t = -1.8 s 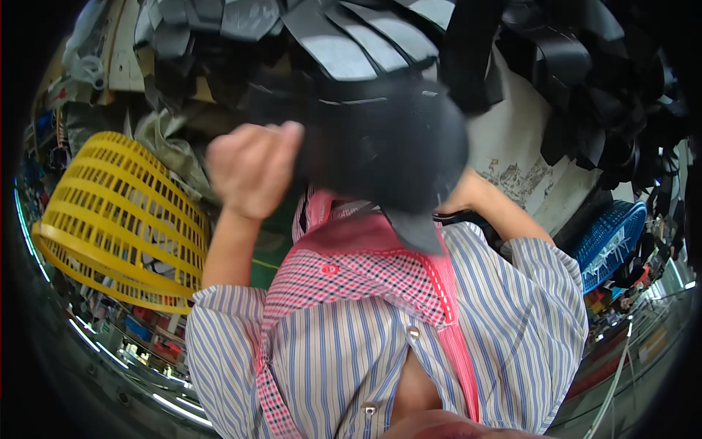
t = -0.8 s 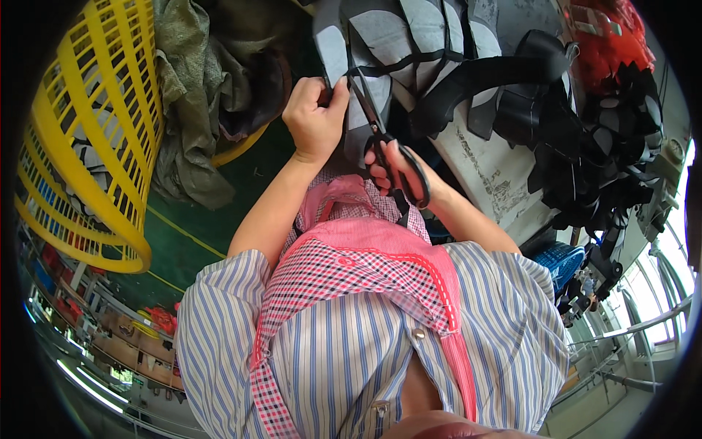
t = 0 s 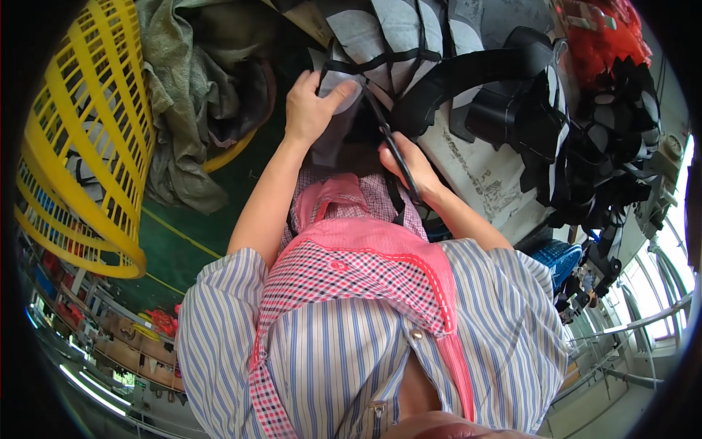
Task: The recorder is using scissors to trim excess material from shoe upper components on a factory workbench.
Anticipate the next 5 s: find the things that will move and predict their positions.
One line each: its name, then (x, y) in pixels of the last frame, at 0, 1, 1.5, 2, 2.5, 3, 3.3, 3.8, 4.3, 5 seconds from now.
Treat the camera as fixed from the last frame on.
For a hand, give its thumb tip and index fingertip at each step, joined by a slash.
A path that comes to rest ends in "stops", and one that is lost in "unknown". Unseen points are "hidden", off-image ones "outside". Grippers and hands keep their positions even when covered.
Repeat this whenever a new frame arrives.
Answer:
black scissors: (388, 137) (378, 125) (351, 120) (378, 133) (370, 110) (390, 102) (426, 122) (388, 137) (391, 133) (387, 123)
linked strip of black and grey shoe uppers: (406, 55) (416, 56) (408, 64) (425, 69) (441, 77) (513, 127) (513, 127) (494, 125) (501, 125) (504, 126)
small bunch of black and grey shoe uppers: (338, 90) (309, 42) (305, 52) (314, 45) (319, 36) hidden hidden hidden hidden hidden
black and grey shoe upper: hidden hidden hidden hidden hidden hidden (413, 32) (393, 43) (393, 25) (397, 22)
left hand: (350, 87)/(335, 83) (347, 75)/(328, 76) (327, 88)/(324, 50) (366, 74)/(339, 65) (355, 83)/(344, 64) unknown
right hand: (379, 154)/(388, 152) (374, 129)/(370, 144) (340, 132)/(349, 147) (374, 144)/(366, 155) (363, 129)/(365, 145) (383, 118)/(379, 132) (418, 147)/(410, 147) (403, 155)/(367, 170) (408, 149)/(372, 171) (399, 134)/(366, 158)

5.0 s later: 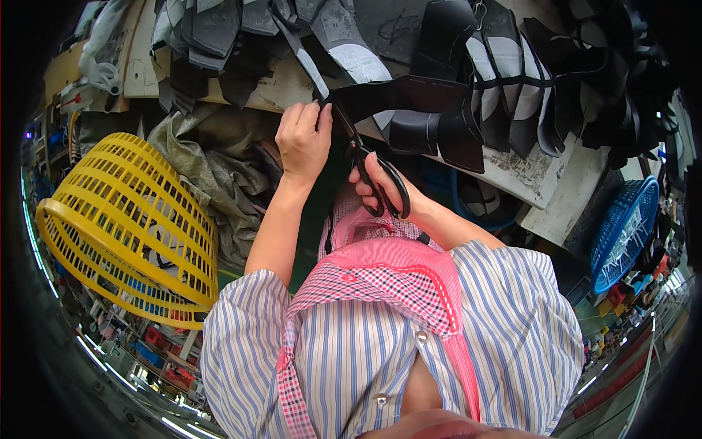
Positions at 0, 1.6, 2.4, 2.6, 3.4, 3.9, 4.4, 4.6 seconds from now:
black scissors: (360, 148) (400, 136) (380, 176) (371, 164) (414, 157) (407, 143) (417, 153) (418, 158)
linked strip of black and grey shoe uppers: (472, 90) (493, 92) (451, 115) (446, 116) (473, 106) (484, 103) stops
black and grey shoe upper: (310, 71) (263, 15) hidden hidden hidden hidden hidden hidden
small bunch of black and grey shoe uppers: hidden (380, 66) (318, 110) (314, 114) (343, 102) (341, 112) outside hidden
left hand: (330, 108)/(320, 113) (268, 7)/(248, 6) (339, 137)/(331, 122) (340, 138)/(331, 125) (393, 117)/(361, 109) (381, 140)/(370, 127) outside (377, 97)/(384, 83)
right hand: (370, 153)/(360, 184) (402, 166)/(397, 170) (380, 188)/(388, 200) (368, 179)/(381, 190) (401, 158)/(419, 169) (401, 156)/(410, 178) (424, 167)/(411, 189) (422, 163)/(411, 186)

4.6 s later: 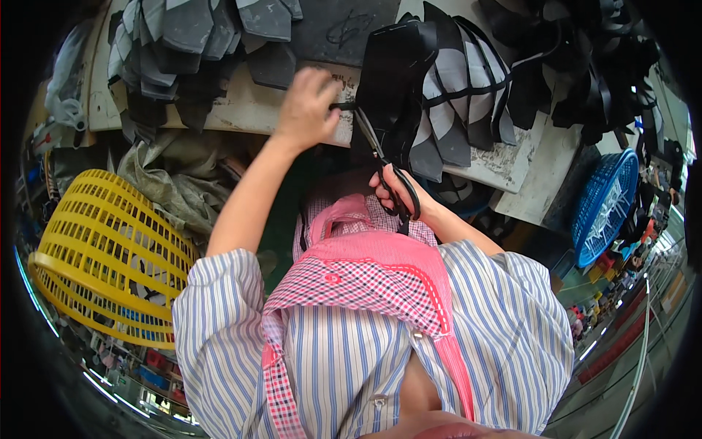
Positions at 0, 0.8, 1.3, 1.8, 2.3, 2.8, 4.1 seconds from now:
black scissors: (381, 158) (387, 182) (451, 177) (385, 167) (357, 169) (392, 195) (398, 165)
linked strip of black and grey shoe uppers: (439, 97) (439, 97) (452, 110) (406, 121) (400, 122) (426, 116) (423, 108)
small bunch of black and grey shoe uppers: hidden hidden hidden (322, 125) (315, 118) (333, 104) outside
left hand: (332, 102)/(338, 87) (326, 176)/(319, 176) (368, 116)/(388, 105) (319, 106)/(309, 122) (323, 125)/(308, 112) (372, 151)/(358, 120) outside
right hand: (385, 163)/(377, 186) (382, 200)/(386, 210) (450, 197)/(425, 188) (382, 193)/(382, 187) (350, 193)/(360, 192) (389, 222)/(391, 211) (396, 184)/(395, 191)

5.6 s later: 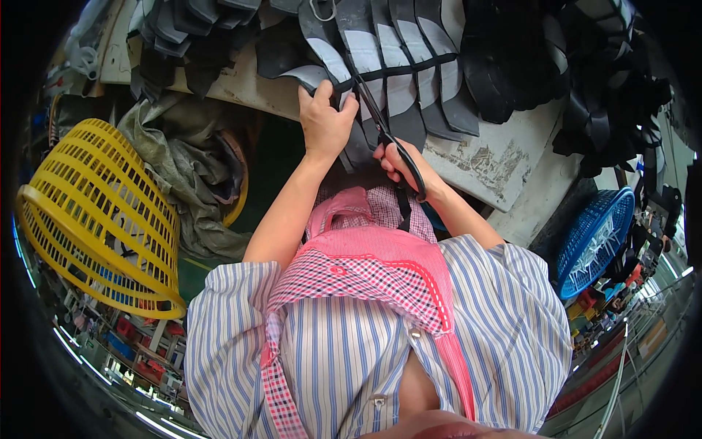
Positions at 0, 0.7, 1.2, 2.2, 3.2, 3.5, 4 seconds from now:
black scissors: (385, 132) (407, 124) (402, 122) (398, 40) outside (114, 24) hidden
linked strip of black and grey shoe uppers: (400, 69) (411, 64) (415, 48) (415, 48) (415, 48) (415, 48) hidden
stack of black and grey shoe uppers: (186, 27) (186, 27) (186, 27) outside (193, 4) hidden (64, 220)
small bunch of black and grey shoe uppers: (318, 82) (321, 70) (345, 59) outside hidden hidden hidden
left hand: (353, 98)/(336, 90) (369, 83)/(353, 70) (380, 85)/(362, 85) outside (144, 77)/(164, 52) unknown
right hand: (384, 143)/(384, 159) (400, 138)/(405, 154) (400, 132)/(398, 150) (376, 40)/(383, 46) outside unknown

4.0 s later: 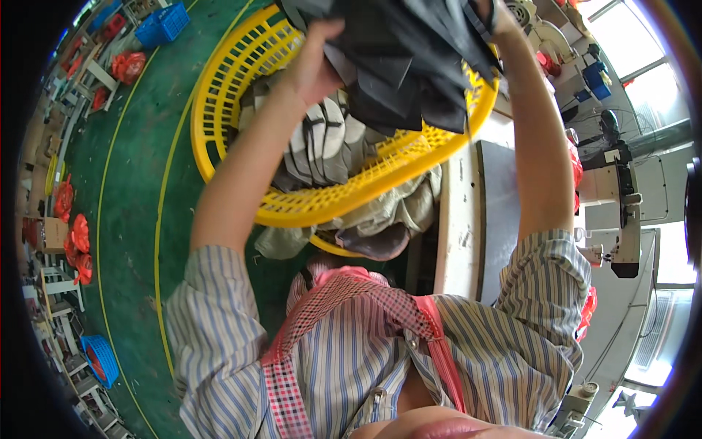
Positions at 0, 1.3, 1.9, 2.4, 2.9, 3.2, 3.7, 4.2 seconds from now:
black scissors: (489, 22) (490, 367) (507, 336) (510, 323) (564, 381) (530, 405) (516, 318) (475, 264)
linked strip of black and grey shoe uppers: hidden (481, 325) (495, 280) (512, 248) (556, 284) (534, 297) (494, 274) (487, 257)
left hand: (343, 27)/(367, 28) (465, 308)/(471, 293) (451, 204)/(459, 185) (478, 97)/(476, 83) (512, 44)/(510, 35) (477, 191)/(478, 187) (457, 221)/(463, 218) (462, 209)/(459, 208)
right hand: outside (484, 364)/(485, 367) (497, 332)/(502, 340) (501, 326)/(511, 327) (556, 384)/(559, 385) (529, 401)/(531, 403) (511, 323)/(509, 318) (473, 270)/(464, 265)

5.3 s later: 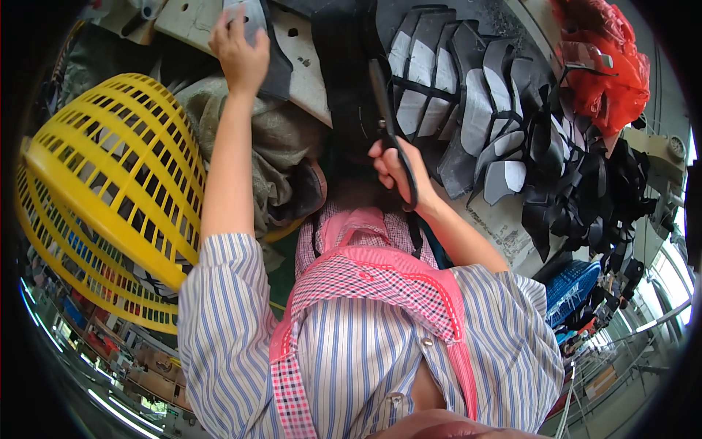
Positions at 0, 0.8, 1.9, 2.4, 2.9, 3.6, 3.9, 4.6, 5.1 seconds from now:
black scissors: (388, 132) (456, 108) (327, 135) (396, 177) (356, 149) (368, 138) (371, 128) (366, 163) (359, 141)
black and grey shoe upper: hidden (347, 35) (310, 60) (261, 16) (261, 16) (261, 16) (261, 16) hidden hidden
black and grey shoe upper: hidden hidden hidden (382, 78) (308, 79) (324, 56) (327, 77) (262, 20) (262, 20)
left hand: (254, 37)/(247, 16) (327, 47)/(314, 43) (296, 54)/(283, 57) (341, 133)/(337, 99) (329, 101)/(317, 95) (317, 61)/(307, 39) (328, 94)/(310, 70) (341, 89)/(326, 76) (335, 103)/(328, 106)
right hand: (381, 149)/(377, 156) (475, 140)/(419, 129) (323, 142)/(312, 169) (427, 210)/(392, 200) (370, 153)/(347, 178) (351, 175)/(364, 144) (348, 170)/(379, 139) (370, 177)/(363, 188) (351, 164)/(358, 158)

